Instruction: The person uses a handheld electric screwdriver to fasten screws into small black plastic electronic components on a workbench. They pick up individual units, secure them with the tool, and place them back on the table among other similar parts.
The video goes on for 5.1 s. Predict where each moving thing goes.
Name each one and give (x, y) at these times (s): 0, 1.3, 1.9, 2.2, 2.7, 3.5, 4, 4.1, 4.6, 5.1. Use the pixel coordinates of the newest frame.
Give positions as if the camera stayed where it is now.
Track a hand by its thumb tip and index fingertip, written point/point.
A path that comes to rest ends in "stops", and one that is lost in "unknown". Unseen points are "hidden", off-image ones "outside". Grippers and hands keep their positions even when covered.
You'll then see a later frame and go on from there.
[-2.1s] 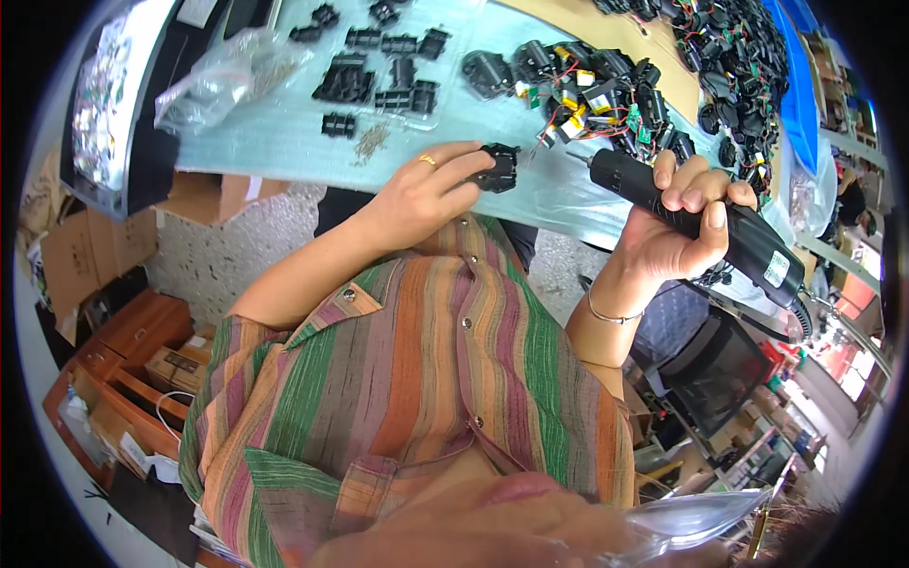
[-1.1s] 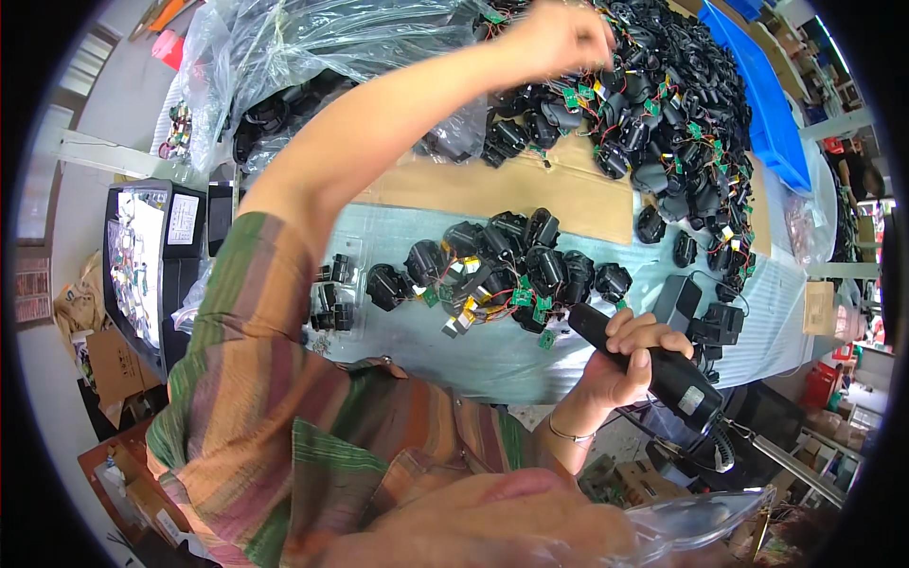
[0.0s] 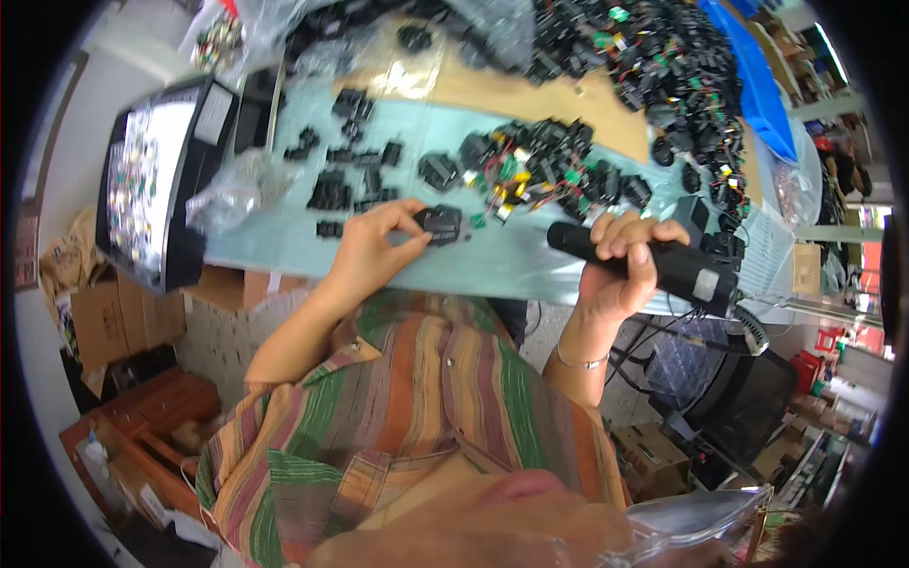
black electric screwdriver: (650, 261) (547, 247) (552, 233) (544, 207) (523, 201) (493, 194) (470, 217) (439, 218) (441, 223) (494, 230)
black plastic electronic unit: (439, 224) (424, 210) (437, 217) (444, 239) stops
left hand: (426, 236)/(416, 231) (452, 252)/(452, 206) (433, 243)/(440, 209) (440, 268)/(441, 239) (440, 267)/(441, 242) (441, 261)/(446, 246) (439, 285)/(448, 259) (436, 293)/(448, 272) (402, 260)/(387, 244) (421, 247)/(410, 241)
right hand: (641, 248)/(664, 226) (542, 255)/(558, 203) (534, 226)/(567, 184) (516, 196)/(545, 160) (488, 195)/(519, 163) (454, 188)/(476, 168) (454, 214)/(479, 168) (412, 223)/(440, 177) (424, 225)/(449, 178) (490, 224)/(513, 178)

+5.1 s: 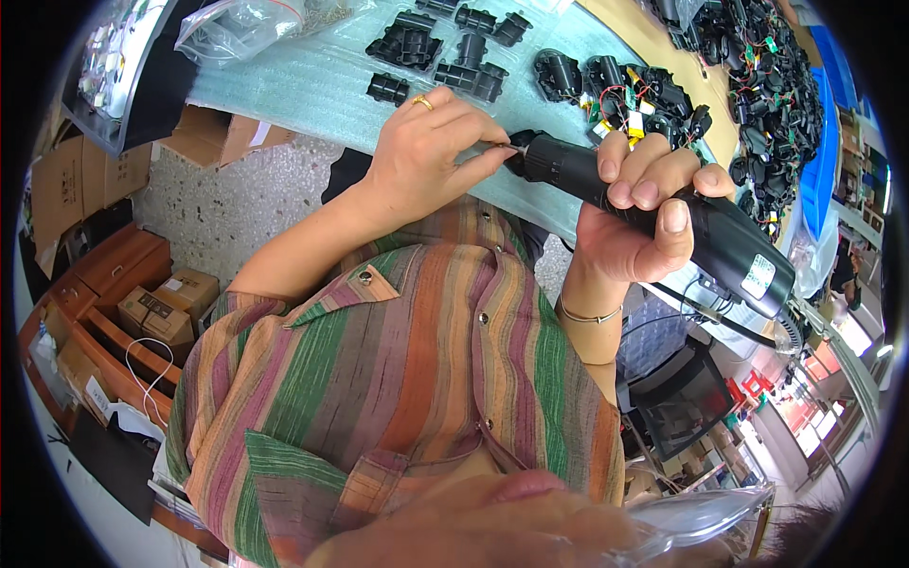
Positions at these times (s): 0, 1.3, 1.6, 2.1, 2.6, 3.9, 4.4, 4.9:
black electric screwdriver: (670, 214) (680, 228) (678, 229) (664, 216) (648, 204) (775, 321) (774, 260) (766, 275)
black plastic electronic unit: (525, 152) (525, 152) (525, 152) (531, 151) (530, 150) (702, 44) hidden hidden
left hand: (502, 154)/(494, 143) (505, 158)/(503, 150) (505, 165)/(505, 152) (506, 177)/(525, 148) (507, 178)/(522, 150) (672, 70)/(683, 22) unknown
right hand: (676, 208)/(718, 176) (667, 218)/(708, 184) (661, 220)/(702, 179) (636, 193)/(681, 165) (602, 171)/(657, 161) (770, 316)/(793, 300) (769, 251)/(787, 250) (765, 279)/(794, 270)

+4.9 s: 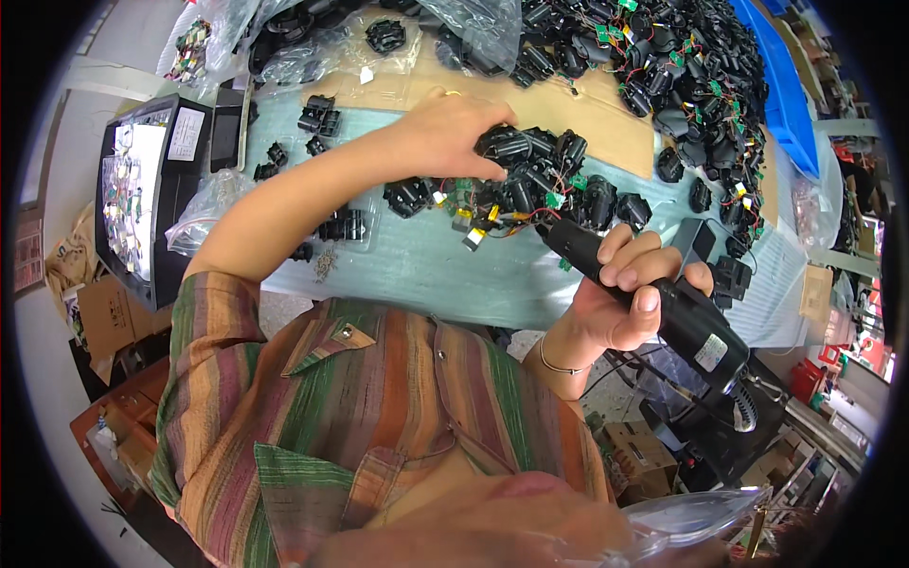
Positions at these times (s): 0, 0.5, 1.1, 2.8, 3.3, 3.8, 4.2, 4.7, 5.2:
black electric screwdriver: (655, 293) (618, 355) (548, 321) (379, 290) (391, 293) (478, 277) (490, 260) (500, 254) (492, 258)
black plastic electronic unit: (503, 145) (425, 187) (462, 270) (442, 262) (442, 262) (442, 262) (448, 260) stops
left hand: (497, 167)/(510, 121) (414, 231)/(427, 155) (443, 296)/(461, 265) (349, 261)/(348, 252) (363, 262)/(362, 254) (390, 271)/(393, 254) (426, 305)/(433, 289) stops
right hand: (650, 299)/(707, 262) (636, 368)/(690, 336) (563, 320)/(611, 279) (361, 285)/(388, 230) (368, 290)/(398, 233) (452, 272)/(491, 211) (451, 253)/(487, 201) (468, 244)/(502, 198) (462, 249)/(485, 199)

